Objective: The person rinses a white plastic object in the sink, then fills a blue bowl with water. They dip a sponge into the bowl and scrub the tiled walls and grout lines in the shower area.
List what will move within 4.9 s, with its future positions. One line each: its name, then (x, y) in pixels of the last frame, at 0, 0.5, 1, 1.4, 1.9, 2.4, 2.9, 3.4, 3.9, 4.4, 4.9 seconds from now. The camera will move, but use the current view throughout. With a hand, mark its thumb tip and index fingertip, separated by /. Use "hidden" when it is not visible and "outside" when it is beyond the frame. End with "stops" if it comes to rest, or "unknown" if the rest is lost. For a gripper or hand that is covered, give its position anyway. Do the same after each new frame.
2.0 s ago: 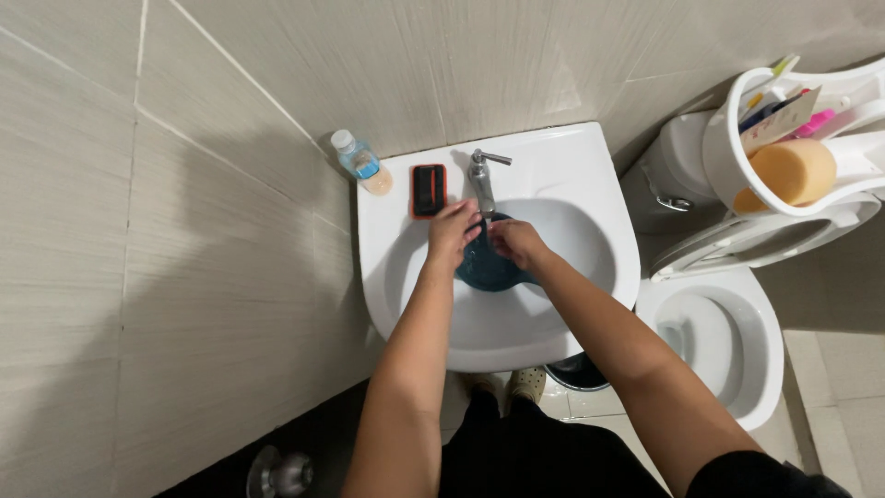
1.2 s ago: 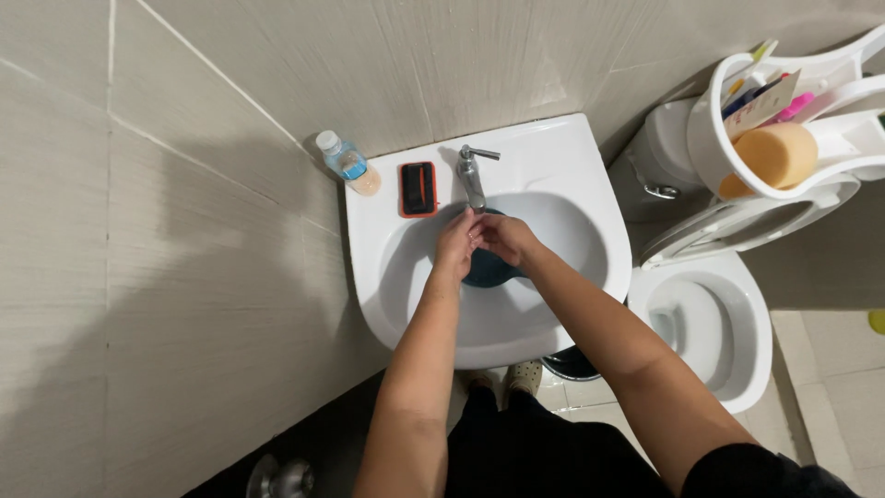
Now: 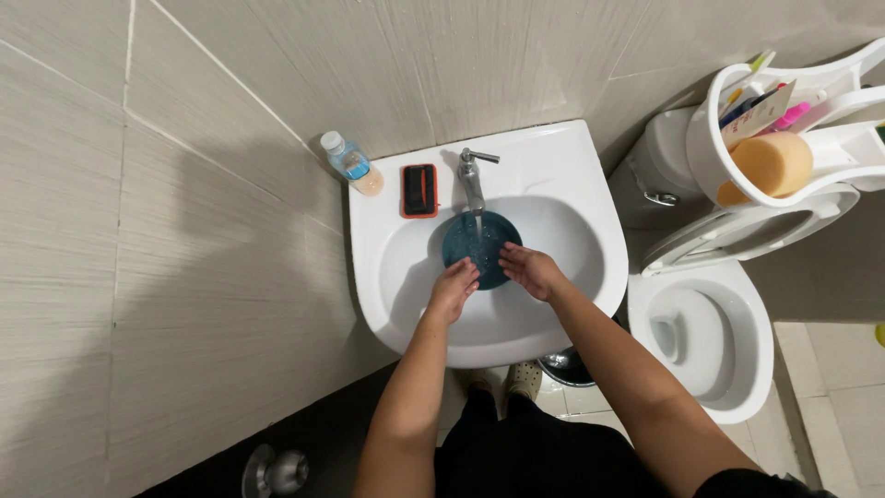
left hand: (470, 262)/(466, 258) (464, 259)/(462, 257) (465, 260)/(463, 257) (469, 258)/(465, 257) (475, 250)/(471, 249) (481, 245)/(472, 243) (470, 250)/(463, 249) (464, 253)/(456, 249) (461, 258)/(453, 255) (459, 263)/(452, 256) (449, 247)/(446, 245)

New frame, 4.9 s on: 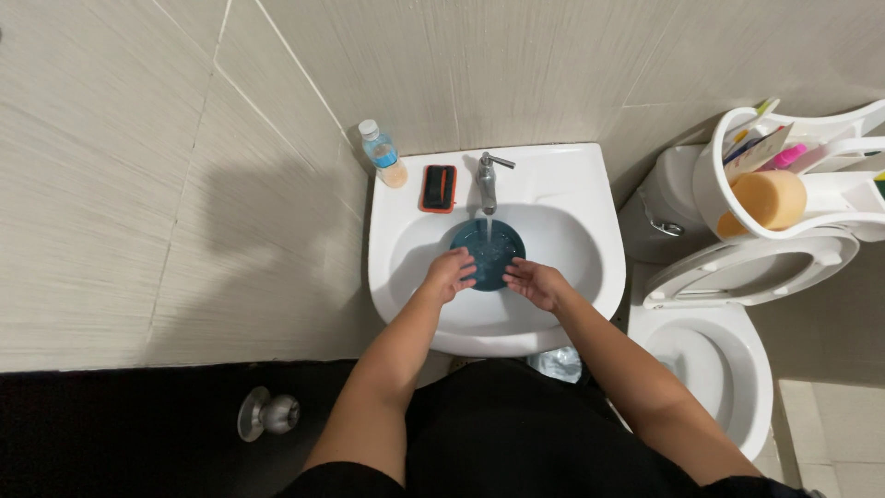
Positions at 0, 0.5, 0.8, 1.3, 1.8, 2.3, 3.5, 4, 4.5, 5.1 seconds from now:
blue plastic water dipper: (487, 255) (487, 255) (487, 255) (487, 255) (487, 255) (487, 255) (481, 259) (475, 265) (511, 271) (588, 251)
chrome faucet lever: (501, 160) (501, 160) (501, 160) (491, 166) (501, 162) (494, 167) (480, 178) stops
left hand: (465, 249)/(463, 249) (485, 227)/(483, 228) (476, 230)/(467, 229) (484, 229)/(481, 226) (483, 215)/(481, 211) (487, 214)/(483, 213) (508, 298)/(504, 302) (499, 295)/(495, 302) (531, 302)/(524, 308) (578, 309)/(573, 306)
right hand: (519, 266)/(514, 259) (523, 207)/(525, 202) (527, 194)/(530, 180) (516, 193)/(520, 171) (519, 182)/(522, 162) (510, 190)/(508, 175) (519, 290)/(517, 283) (515, 288)/(515, 282) (525, 277)/(540, 289) (608, 274)/(604, 284)

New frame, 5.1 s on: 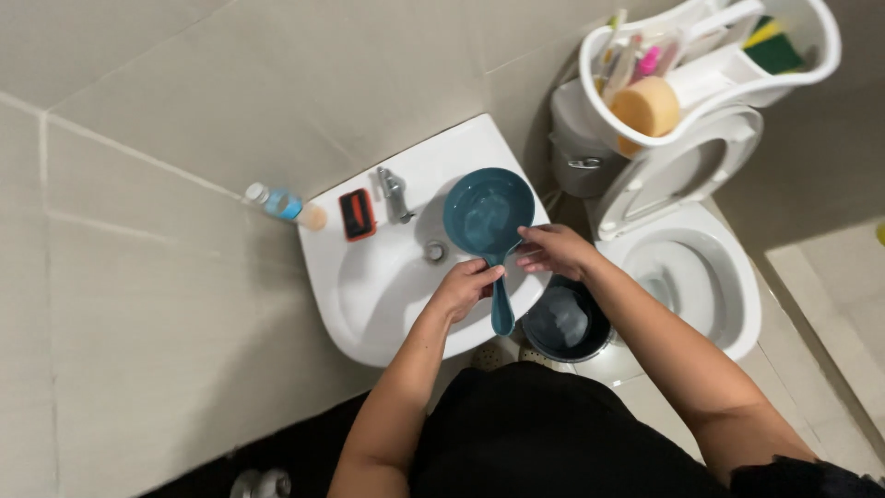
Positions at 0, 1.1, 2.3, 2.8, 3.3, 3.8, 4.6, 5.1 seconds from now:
blue plastic water dipper: (489, 213) (520, 201) (517, 198) (515, 206) (515, 207) (507, 212) (429, 266) (416, 258)
left hand: (505, 269)/(502, 267) (505, 258)/(503, 253) (506, 204)/(523, 193) (498, 237)/(489, 233) (510, 250)/(501, 247) (502, 255)/(495, 249) (421, 304)/(421, 315) (365, 249)/(361, 251)
right hand: (515, 228)/(525, 235) (528, 214)/(528, 198) (516, 220)/(525, 218) (518, 224)/(517, 218) (514, 229)/(513, 222) (505, 232)/(503, 226) (431, 280)/(433, 273) (417, 272)/(417, 267)

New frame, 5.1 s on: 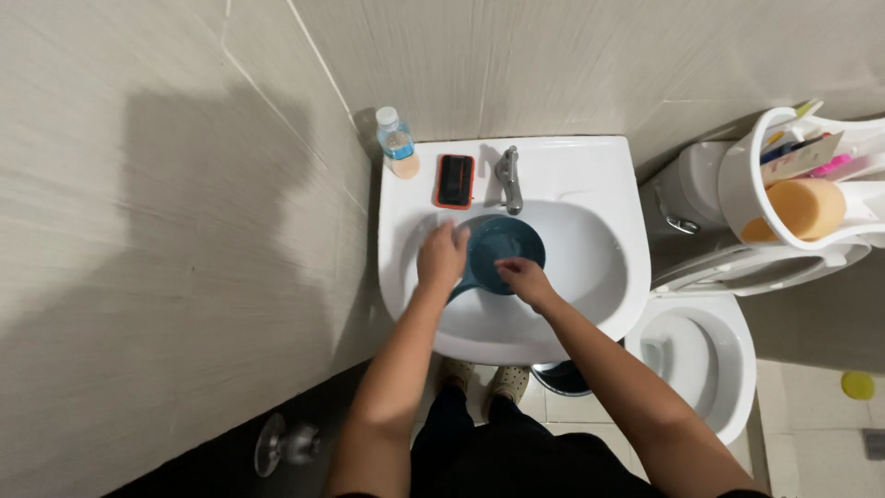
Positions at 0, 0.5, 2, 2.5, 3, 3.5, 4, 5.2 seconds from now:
orange and black scrubbing sponge: (454, 181) (459, 207) (532, 270) (607, 90) outside outside (604, 34) (670, 31)
left hand: (466, 227)/(453, 225) (463, 209)/(447, 185) (547, 266)/(542, 253) (628, 119)/(629, 90) (563, 32)/(567, 23) (570, 25)/(571, 8) (605, 79)/(608, 66) (663, 79)/(661, 65)
right hand: (499, 268)/(496, 262) (512, 293)/(504, 283) (542, 264)/(544, 253) (611, 100)/(613, 89) (571, 15)/(568, 5) (585, 10)/outside (617, 69)/(617, 55) (688, 67)/(696, 52)

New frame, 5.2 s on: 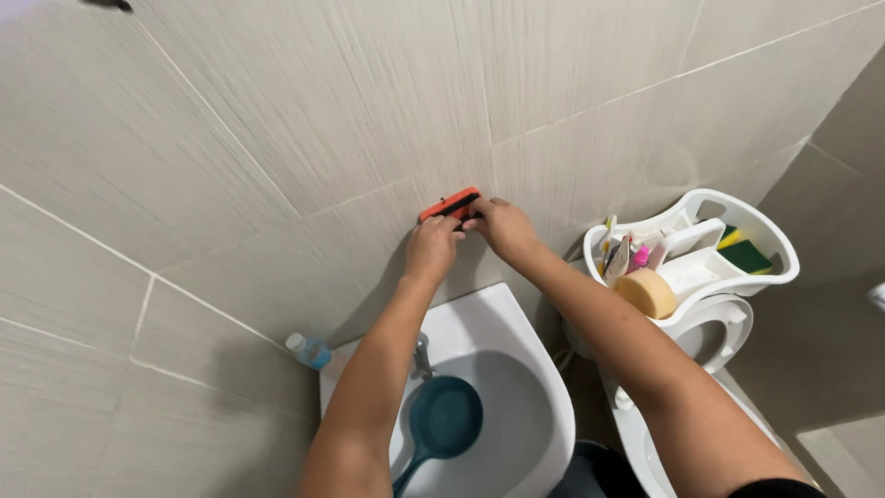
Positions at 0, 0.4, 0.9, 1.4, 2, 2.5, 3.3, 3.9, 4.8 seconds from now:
orange and black scrubbing sponge: (451, 208) (457, 236) (445, 246) (459, 264) (481, 292) (469, 334) (444, 372) (446, 386) (461, 416)
left hand: (463, 233)/(459, 226) (469, 260)/(466, 253) (455, 270)/(453, 266) (465, 280)/(465, 282) (485, 308)/(487, 311) (478, 353)/(476, 343) (450, 386)/(445, 380) (447, 395)/(445, 390) (468, 391)/(462, 390)
right hand: (467, 223)/(470, 214) (473, 251)/(477, 244) (456, 262)/(462, 255) (464, 249)/(466, 245) (496, 292)/(498, 291) (497, 358)/(499, 359) (473, 387)/(476, 388) (469, 399)/(471, 390) (485, 393)/(482, 387)

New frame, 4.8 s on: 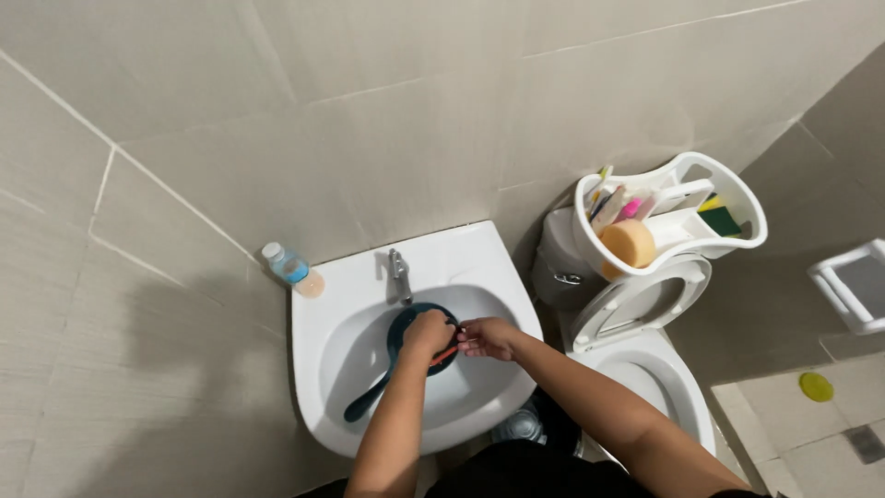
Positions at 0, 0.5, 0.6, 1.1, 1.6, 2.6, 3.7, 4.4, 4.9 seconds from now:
orange and black scrubbing sponge: (444, 349) (440, 344) (438, 345) (466, 227) (500, 102) (591, 86) (616, 93) (651, 101) (656, 79)
left hand: (455, 326)/(447, 324) (439, 329)/(431, 325) (440, 331)/(433, 327) (462, 240)/(465, 218) (515, 121)/(524, 116) (601, 110)/(601, 101) (635, 113)/(627, 109) (663, 122)/(657, 119) (667, 101)/(660, 101)
right hand: (465, 330)/(461, 325) (462, 338)/(454, 335) (455, 339)/(448, 337) (465, 233)/(462, 236) (516, 118)/(512, 125) (598, 102)/(593, 108) (621, 107)/(615, 115) (663, 115)/(658, 118) (664, 90)/(660, 99)

